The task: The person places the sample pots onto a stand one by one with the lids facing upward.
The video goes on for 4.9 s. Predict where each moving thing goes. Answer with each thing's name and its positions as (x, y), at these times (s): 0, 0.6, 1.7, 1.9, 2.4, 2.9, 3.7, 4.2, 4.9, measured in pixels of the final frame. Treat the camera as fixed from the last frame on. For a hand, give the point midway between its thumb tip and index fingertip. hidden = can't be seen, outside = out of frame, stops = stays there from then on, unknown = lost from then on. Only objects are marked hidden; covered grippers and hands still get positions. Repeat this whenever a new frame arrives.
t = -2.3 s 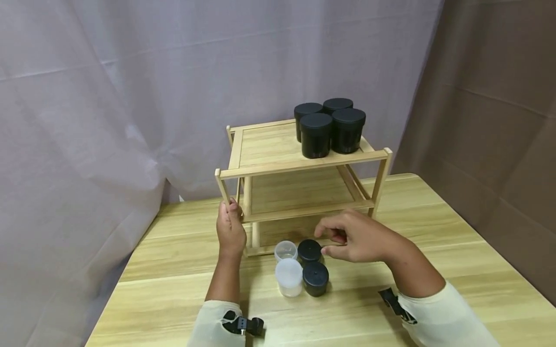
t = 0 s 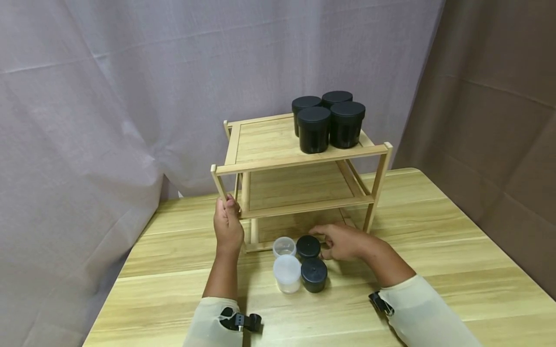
small black lidded pot: (308, 248) (308, 247) (310, 246) (313, 245) (314, 244) (315, 242) (314, 240) stops

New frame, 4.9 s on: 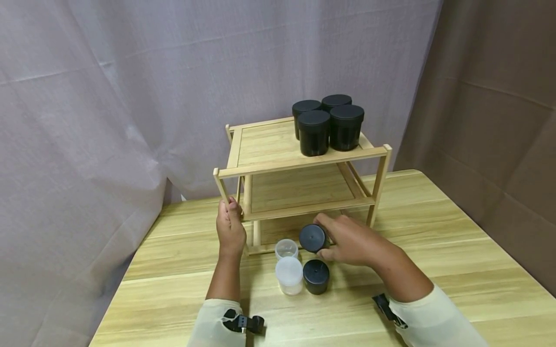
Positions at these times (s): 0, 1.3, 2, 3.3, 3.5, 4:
small black lidded pot: (313, 238) (314, 234) (311, 232) (308, 206) (307, 198) (301, 182)
right hand: (325, 241) (325, 237) (323, 235) (321, 210) (320, 201) (313, 184)

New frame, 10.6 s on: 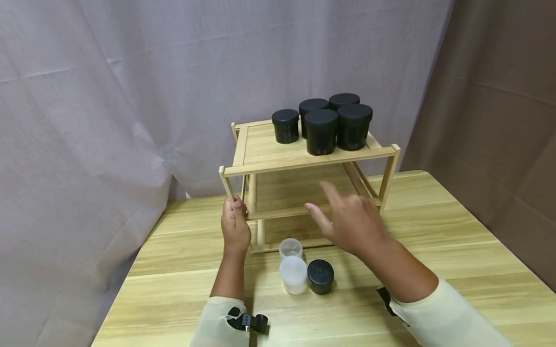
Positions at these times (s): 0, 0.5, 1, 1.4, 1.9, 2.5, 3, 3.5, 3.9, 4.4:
right hand: (323, 196) (324, 218) (328, 229) (330, 245) (332, 262) (332, 272) (331, 273) (331, 272) (332, 270) (332, 267)

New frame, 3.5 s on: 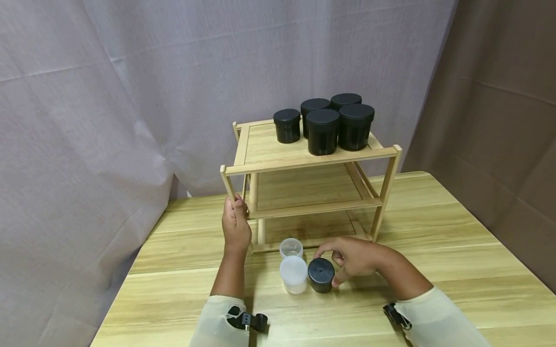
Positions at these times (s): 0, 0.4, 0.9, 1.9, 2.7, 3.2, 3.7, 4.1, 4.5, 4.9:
small black lidded pot: (321, 275) (322, 273) (322, 271) (321, 263) (318, 253) (317, 248) (317, 240) (317, 235) (316, 231) (315, 227)
right hand: (332, 272) (333, 270) (332, 267) (332, 261) (330, 252) (328, 248) (327, 240) (327, 234) (326, 229) (325, 226)

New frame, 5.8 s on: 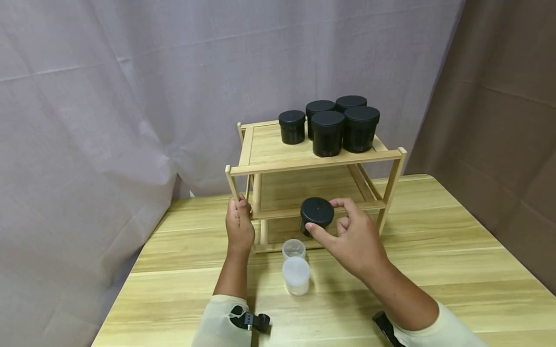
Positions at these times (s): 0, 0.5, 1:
small black lidded pot: (316, 217) (310, 198) (299, 166)
right hand: (326, 215) (320, 197) (311, 162)

